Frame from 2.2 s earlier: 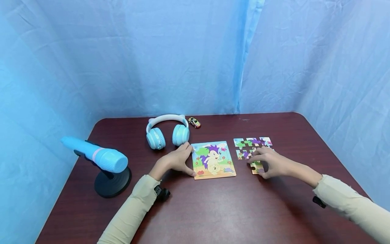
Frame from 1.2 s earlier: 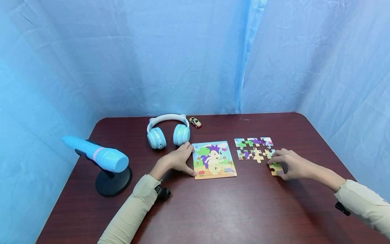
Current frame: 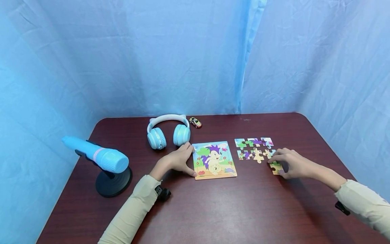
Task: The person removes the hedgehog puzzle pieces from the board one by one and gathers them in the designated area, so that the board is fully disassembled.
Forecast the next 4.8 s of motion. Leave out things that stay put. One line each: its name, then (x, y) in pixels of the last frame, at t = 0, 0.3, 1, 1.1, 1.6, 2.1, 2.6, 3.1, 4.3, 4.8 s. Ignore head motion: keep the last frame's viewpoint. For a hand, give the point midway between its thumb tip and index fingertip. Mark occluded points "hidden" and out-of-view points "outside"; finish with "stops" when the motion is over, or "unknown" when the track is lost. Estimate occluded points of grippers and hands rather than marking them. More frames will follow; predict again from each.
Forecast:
right hand: (275, 167) (271, 166) (231, 166) (226, 166) (214, 169) stops

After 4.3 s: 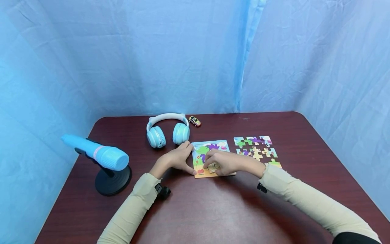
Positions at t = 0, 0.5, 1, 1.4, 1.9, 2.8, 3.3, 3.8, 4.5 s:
cream and orange puzzle piece: (214, 167) (214, 167) (221, 167) (233, 167) (249, 167) (260, 169) (262, 168) (262, 168) hidden
right hand: (213, 170) (213, 170) (220, 171) (233, 169) (248, 169) (260, 168) stops

